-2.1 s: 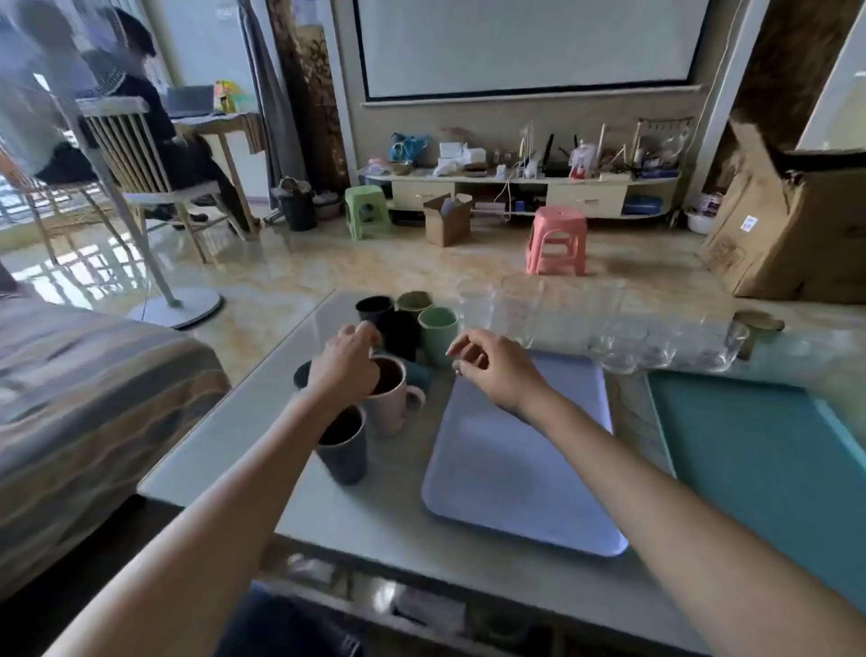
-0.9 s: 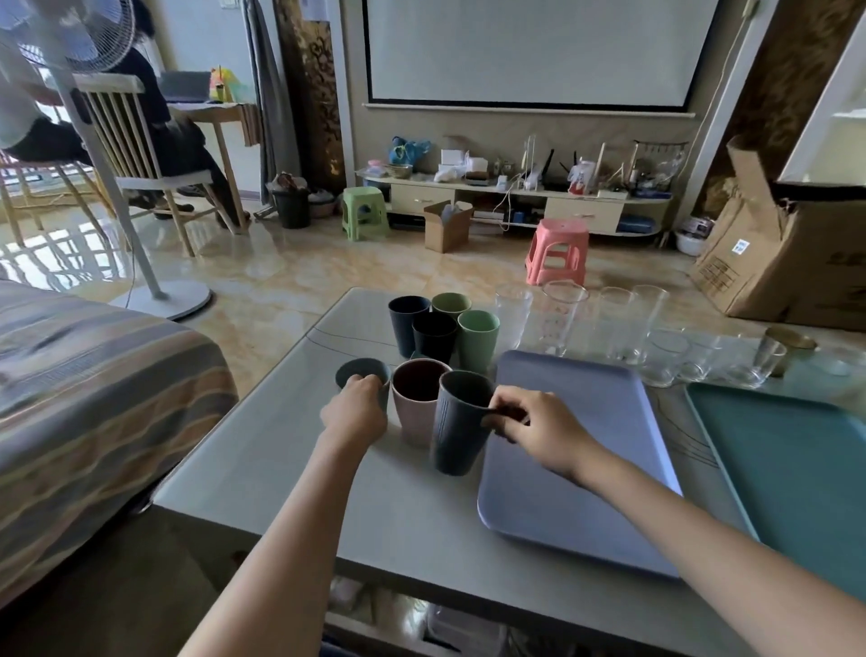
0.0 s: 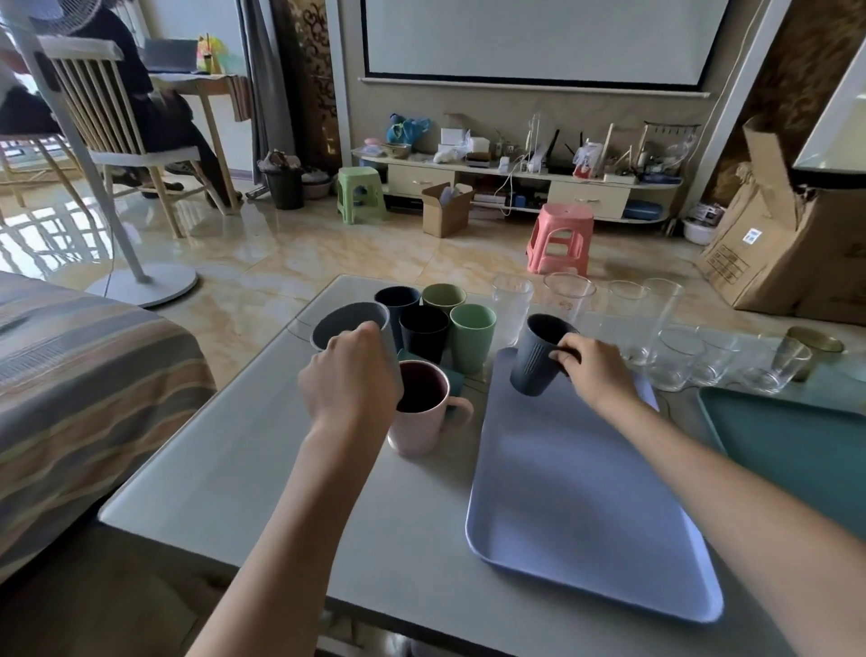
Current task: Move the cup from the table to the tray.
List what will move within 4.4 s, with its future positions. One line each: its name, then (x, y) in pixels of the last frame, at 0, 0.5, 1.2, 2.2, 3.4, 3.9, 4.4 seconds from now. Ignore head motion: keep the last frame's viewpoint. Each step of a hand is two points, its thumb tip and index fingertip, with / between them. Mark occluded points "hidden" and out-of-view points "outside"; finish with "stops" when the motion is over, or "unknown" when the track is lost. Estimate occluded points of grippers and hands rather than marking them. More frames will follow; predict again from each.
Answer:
dark gray ribbed cup: (540, 355) (526, 354) (534, 336) stops
light gray-blue ribbed cup: (355, 339) (392, 336) (536, 421) (540, 397) (535, 380) stops
teal ribbed cup: (452, 379) (452, 379) (452, 379) (452, 379) (406, 381) (416, 372) (524, 444)
pink mug with handle: (419, 409) (419, 409) (419, 409) (364, 396) (355, 393) (361, 398) (351, 406)
left hand: (366, 345)/(366, 346) (403, 342)/(401, 345) (512, 393)/(521, 362) (368, 409)/(374, 410) (381, 384)/(380, 395) (384, 383)/(389, 370) (504, 457)/(510, 433)
right hand: (556, 352)/(558, 357) (533, 359)/(540, 360) (559, 428)/(564, 428) (550, 406)/(558, 409) (411, 396)/(396, 358) (437, 378)/(426, 371) (544, 450)/(548, 440)

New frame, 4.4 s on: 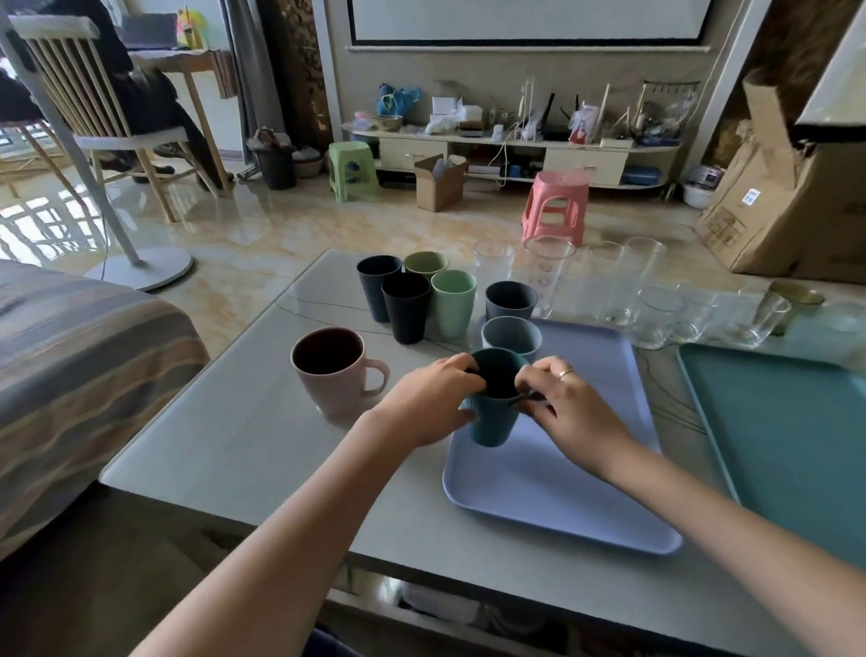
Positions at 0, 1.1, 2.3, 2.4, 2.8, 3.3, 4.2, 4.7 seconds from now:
dark gray ribbed cup: (510, 301) (510, 301) (510, 301) (510, 301) (507, 284) (513, 284) stops
light gray-blue ribbed cup: (511, 337) (511, 337) (499, 315) (499, 315) (503, 319) (503, 319) (508, 316) (512, 317)
teal ribbed cup: (494, 397) (508, 377) (503, 367) stops
left hand: (476, 411)/(483, 388) (498, 397)/(491, 378) (500, 379)/(491, 371) (501, 376)/(492, 371) (506, 366)/(491, 365) (504, 370)/(491, 368) stops
right hand: (514, 402)/(518, 393) (557, 304)/(532, 288) (523, 325)/(521, 326) (526, 325)/(519, 325) (539, 302)/(515, 299) (540, 302)/(529, 307) (535, 332)/(524, 332) (539, 341)/(530, 336)

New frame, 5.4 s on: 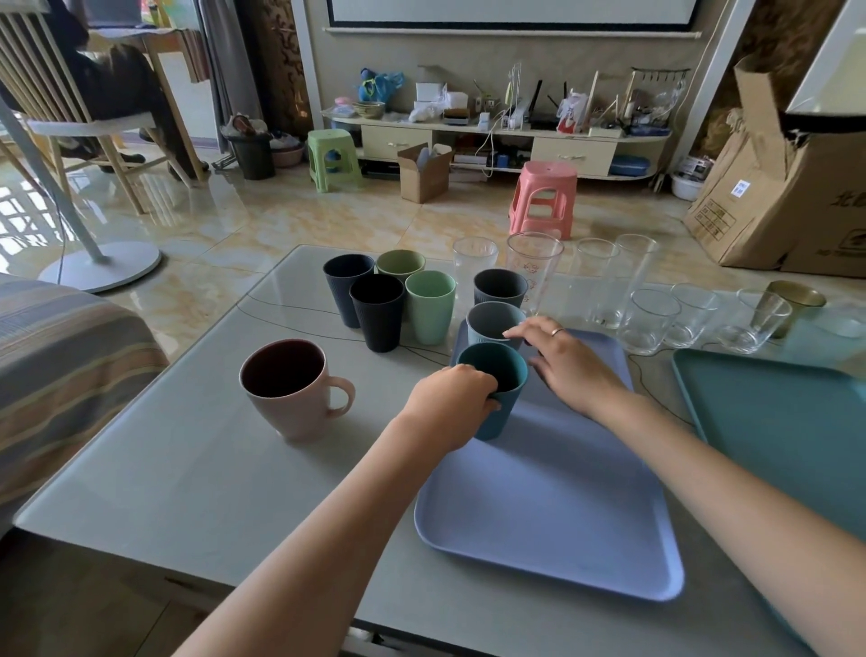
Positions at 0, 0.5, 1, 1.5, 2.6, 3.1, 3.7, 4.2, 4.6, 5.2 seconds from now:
teal ribbed cup: (494, 387) (485, 388) (482, 384) stops
mint green cup: (430, 306) (430, 306) (430, 306) (430, 306) (480, 425) (480, 470) (464, 464) stops
navy blue cup: (346, 286) (346, 286) (346, 286) (346, 286) (346, 286) (346, 286) (346, 286) (346, 286) (346, 286) (345, 268)
left hand: (494, 390)/(480, 391) (483, 390)/(471, 393) (481, 389)/(470, 391) (451, 372)/(461, 357) (508, 461)/(522, 356) (469, 475)/(458, 449) (450, 473)/(438, 442) (418, 423)/(441, 421) (348, 281)/(359, 274) (353, 284)/(356, 279)
right hand: (532, 357)/(508, 333) (552, 313)/(519, 291) (510, 295)/(507, 295) (516, 263)/(483, 252) (512, 441)/(496, 430) (507, 485)/(484, 472) (489, 482)/(472, 468) (479, 479)/(473, 454) (465, 292)/(455, 293) (426, 277)/(414, 285)

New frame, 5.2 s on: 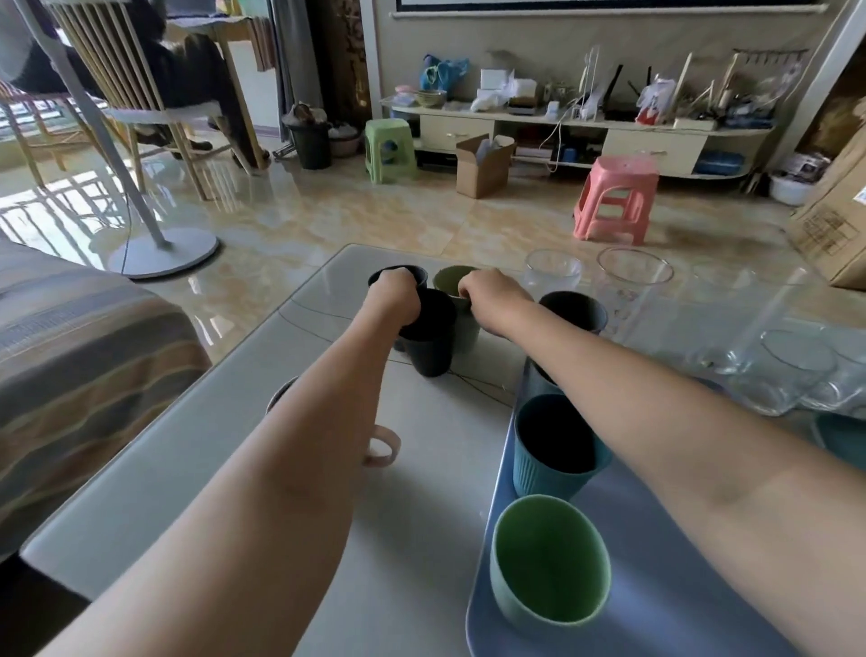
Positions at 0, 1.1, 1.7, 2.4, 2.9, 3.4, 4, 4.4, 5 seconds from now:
olive green ribbed cup: (456, 301) (730, 370) (648, 360) (642, 362) (655, 341) stops
black ribbed cup: (429, 333) (466, 310) (455, 294) (476, 305) (610, 394) (736, 359) (671, 422) (663, 420) (718, 447)
navy blue cup: (396, 282) (508, 365) (350, 297) (371, 296) (509, 326) (607, 323) (561, 343) (566, 344) (623, 357)
left hand: (405, 302)/(408, 294) (429, 353)/(436, 324) (429, 308)/(429, 305) (440, 317)/(435, 317) (518, 339)/(521, 378) (631, 321)/(566, 377) (557, 304)/(527, 377) (564, 311)/(528, 368) (606, 330)/(554, 376)
right hand: (492, 299)/(477, 308) (755, 396)/(736, 380) (669, 362)/(670, 367) (655, 368)/(654, 372) (620, 463)/(692, 360) (719, 409)/(743, 384) (661, 439)/(696, 427) (654, 439)/(683, 426) (686, 389)/(735, 305)

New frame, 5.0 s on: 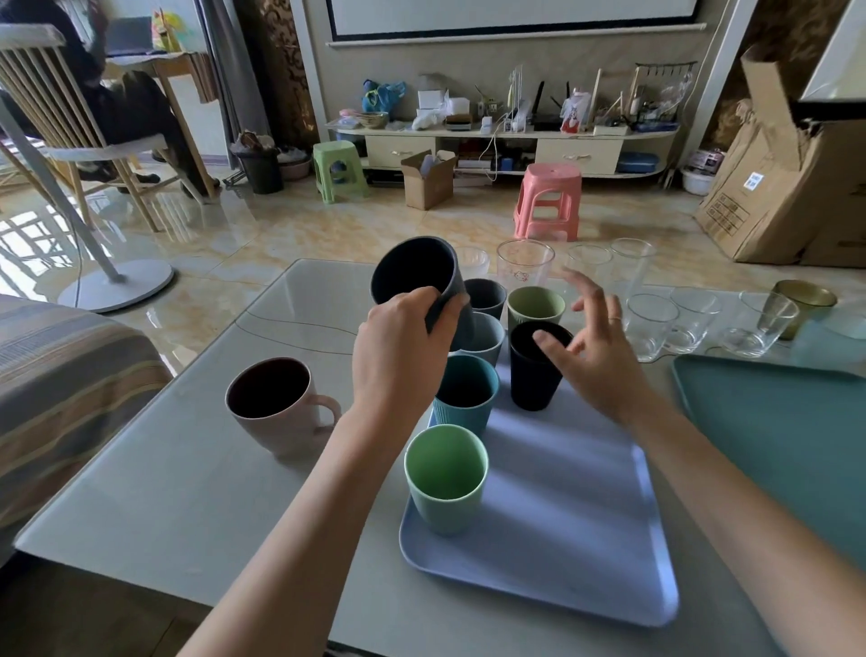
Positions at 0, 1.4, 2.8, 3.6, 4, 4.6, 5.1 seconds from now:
navy blue cup: (424, 290) (538, 417) (542, 403) stops
pink mug with handle: (276, 408) (276, 408) (305, 347) (562, 480) (542, 493) (547, 504) (546, 506)
left hand: (458, 290)/(431, 327) (385, 379)/(402, 381) (329, 349)/(330, 350) (565, 496)/(566, 490) (528, 515)/(541, 525) (533, 535)/(537, 543) (542, 538)/(551, 524)
right hand: (537, 332)/(559, 268) (551, 434)/(566, 417) (518, 394)/(509, 331) (606, 522)/(608, 556) (564, 551)/(571, 581) (564, 557)/(576, 606) (574, 544)/(570, 576)

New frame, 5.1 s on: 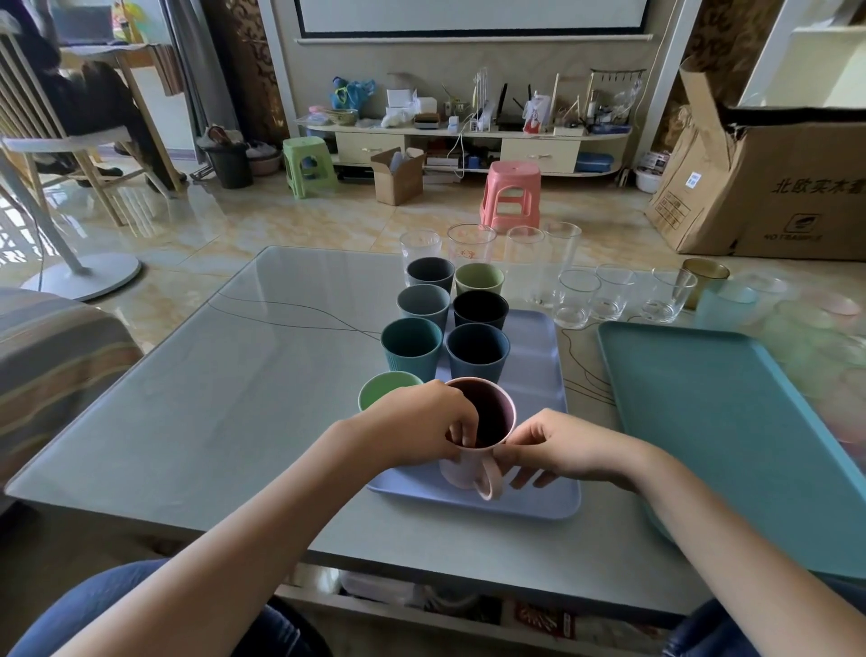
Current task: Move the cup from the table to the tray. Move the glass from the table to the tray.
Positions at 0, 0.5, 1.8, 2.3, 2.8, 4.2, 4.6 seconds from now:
tall clear glass with pinkish rim: (471, 244) (471, 244) (472, 229) (557, 263) (537, 296) (538, 287) (536, 284)
left hand: (465, 447)/(474, 438) (406, 360)/(421, 362) (390, 322)/(401, 322) (431, 281)/(451, 266) (528, 279)/(524, 283) (473, 247)/(503, 249) (404, 235)/(405, 234)
right hand: (488, 447)/(486, 473) (526, 398)/(543, 417) (469, 227)/(468, 229) (576, 269)/(574, 267) (546, 287)/(543, 296) (554, 261)/(547, 249) (524, 218)/(530, 215)

